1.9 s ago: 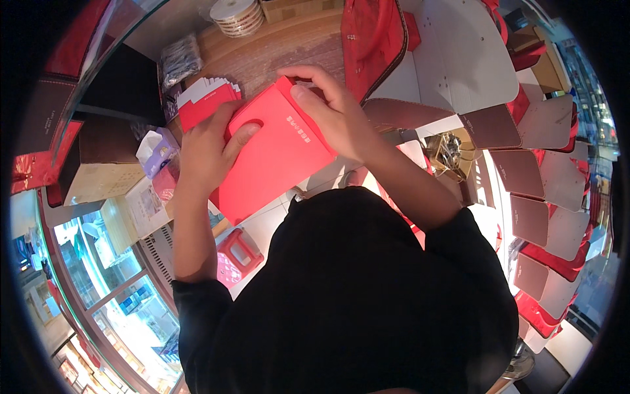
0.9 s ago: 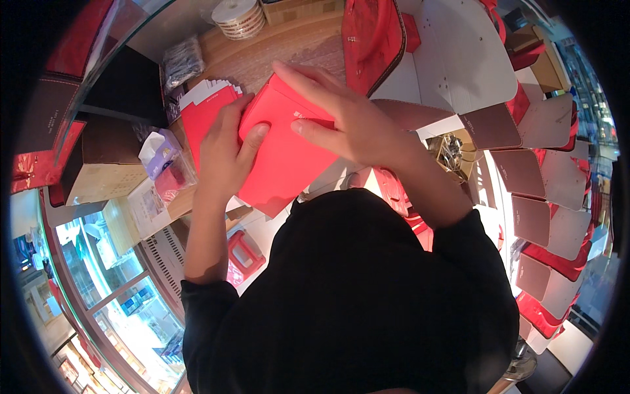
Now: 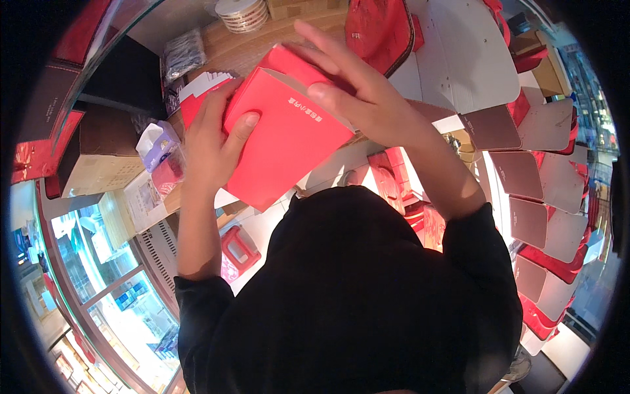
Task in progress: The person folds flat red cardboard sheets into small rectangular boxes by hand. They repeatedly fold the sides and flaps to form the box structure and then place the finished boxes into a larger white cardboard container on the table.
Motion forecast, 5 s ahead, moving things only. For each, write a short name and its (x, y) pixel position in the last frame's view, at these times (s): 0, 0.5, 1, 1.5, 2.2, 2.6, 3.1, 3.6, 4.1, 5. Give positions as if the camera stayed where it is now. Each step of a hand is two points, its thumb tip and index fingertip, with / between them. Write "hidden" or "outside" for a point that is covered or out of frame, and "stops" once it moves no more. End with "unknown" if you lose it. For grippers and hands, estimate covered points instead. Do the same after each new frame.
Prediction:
red cardboard box: (282, 133) (280, 134) (281, 138) (281, 140) (294, 132) (306, 126) (302, 119) (219, 80) (252, 107) (275, 148)
left hand: (257, 114)/(237, 84) (248, 110)/(235, 87) (255, 116)/(238, 91) (257, 120)/(239, 95) (257, 114)/(229, 81) (268, 111)/(247, 73) (260, 103)/(250, 71) (170, 126)/(176, 115) (206, 169)/(183, 139) (231, 132)/(218, 97)
right hand: (312, 90)/(289, 45) (303, 84)/(284, 43) (307, 95)/(286, 65) (310, 99)/(288, 67) (315, 114)/(307, 67) (320, 98)/(312, 64) (322, 78)/(305, 58) (307, 130)/(327, 95) (282, 98)/(297, 57) (288, 127)/(280, 74)

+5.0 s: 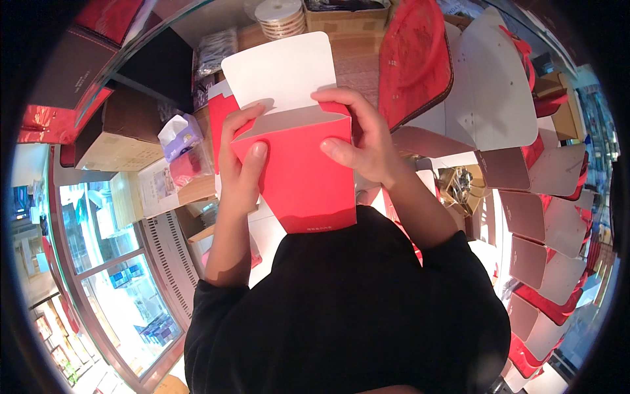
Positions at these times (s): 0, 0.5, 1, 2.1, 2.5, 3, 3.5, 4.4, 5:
red cardboard box: (303, 165) (309, 178) (311, 181) (317, 167) (322, 165) (319, 157) (310, 157) (315, 122) (317, 126)
left hand: (265, 144)/(255, 107) (265, 143)/(271, 132) (270, 139)/(273, 128) (273, 139)/(268, 125) (274, 161)/(278, 122) (286, 131)/(276, 95) (303, 131)/(278, 87) (313, 169)/(295, 96) (311, 169)/(301, 99)
right hand: (319, 149)/(318, 97) (328, 144)/(326, 119) (328, 138)/(317, 120) (340, 129)/(341, 105) (343, 139)/(336, 110) (338, 131)/(334, 102) (325, 136)/(308, 91) (342, 95)/(340, 64) (339, 106)/(334, 70)

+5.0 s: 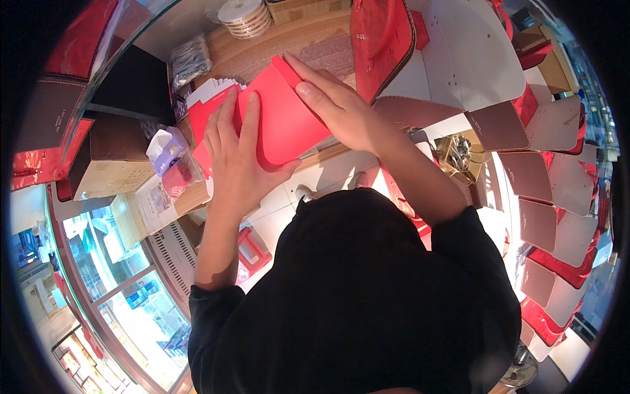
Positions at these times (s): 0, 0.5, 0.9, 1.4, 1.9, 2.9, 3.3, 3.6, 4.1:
red cardboard box: (283, 113) (286, 112) (288, 112) (286, 105) (295, 147) (320, 144) (418, 130) (437, 154) (521, 118)
left hand: (289, 158)/(260, 90) (292, 159)/(264, 91) (303, 159)/(267, 93) (308, 143)/(250, 91) (239, 99)/(242, 86) (301, 141)/(297, 123) (359, 181)/(347, 94) (373, 164)/(402, 102) (427, 72)/(442, 18)
right hand: (302, 89)/(292, 54) (305, 89)/(294, 54) (306, 83)/(290, 53) (305, 112)/(299, 66) (316, 103)/(307, 69) (340, 146)/(320, 111) (469, 159)/(481, 118) (473, 197)/(508, 138) (537, 175)/(555, 142)

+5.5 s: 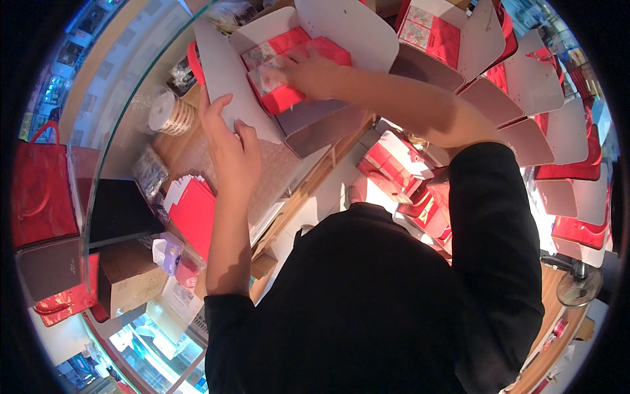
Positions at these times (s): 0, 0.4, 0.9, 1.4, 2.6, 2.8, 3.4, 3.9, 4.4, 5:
red cardboard box: (295, 77) (293, 73) (297, 65) (297, 86) (303, 81) (301, 80) (278, 87) stops
left hand: (237, 123)/(228, 96) (232, 130)/(219, 105) (232, 127)/(213, 102) (230, 128)/(213, 104) (234, 123)/(221, 97) (234, 123)/(221, 99) (240, 180)/(212, 161) (244, 247)/(237, 240) (231, 256)/(225, 250) (194, 230)/(177, 231)
right hand: (301, 93)/(268, 74) (304, 85)/(286, 57) (298, 84)/(297, 59) (305, 99)/(296, 77) (299, 80)/(297, 75) (298, 84)/(299, 80) (366, 61)/(363, 52) (225, 217)/(236, 203) (229, 189)/(232, 189) (227, 178)/(221, 176)

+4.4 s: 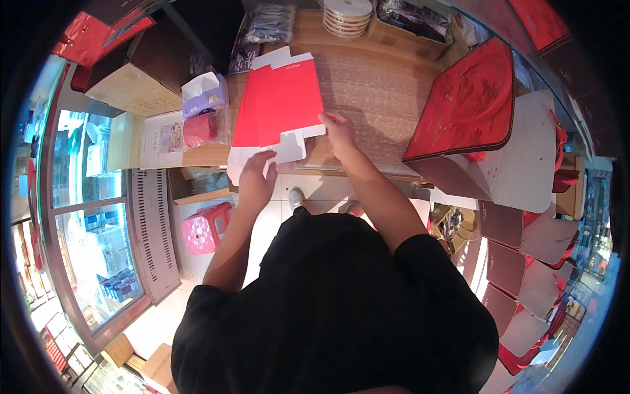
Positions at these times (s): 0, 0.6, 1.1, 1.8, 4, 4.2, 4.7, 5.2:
red cardboard box: (281, 103) (307, 111) (283, 124) (326, 89) (415, 197) (416, 201) (425, 188) (423, 170)
left hand: (272, 165)/(273, 155) (286, 114)/(268, 94) (274, 128)/(274, 135) (283, 109)/(253, 92) (386, 170)/(374, 112) (390, 164)/(376, 107) (389, 159)/(391, 120) (403, 159)/(396, 85)
right hand: (321, 114)/(320, 116) (376, 124)/(371, 115) (318, 135)/(315, 110) (345, 110)/(344, 87) (432, 193)/(444, 142) (433, 189)/(447, 156) (433, 191)/(457, 162) (431, 180)/(450, 156)

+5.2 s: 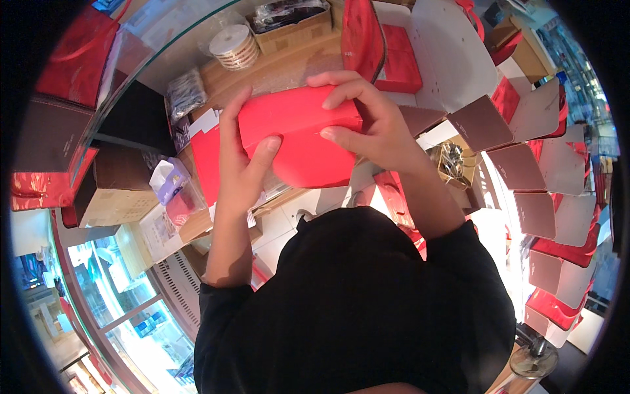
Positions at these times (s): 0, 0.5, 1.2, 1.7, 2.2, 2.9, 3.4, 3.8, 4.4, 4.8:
red cardboard box: (303, 138) (299, 141) (285, 156) (283, 159) (283, 162) (282, 165) (284, 130) (244, 131) (279, 161) (291, 165)
left hand: (286, 141)/(249, 91) (287, 134)/(256, 98) (267, 135)/(248, 118) (272, 137)/(253, 118) (275, 142)/(255, 119) (277, 143)/(260, 117) (260, 118)/(235, 83) (204, 141)/(194, 131) (256, 161)/(211, 125) (259, 161)/(225, 123)
right hand: (327, 139)/(326, 107) (322, 123)/(308, 88) (310, 98)/(297, 76) (308, 121)/(291, 85) (311, 117)/(294, 83) (304, 155)/(294, 96) (322, 103)/(328, 75) (310, 141)/(304, 116) (288, 149)/(292, 65) (308, 150)/(301, 67)

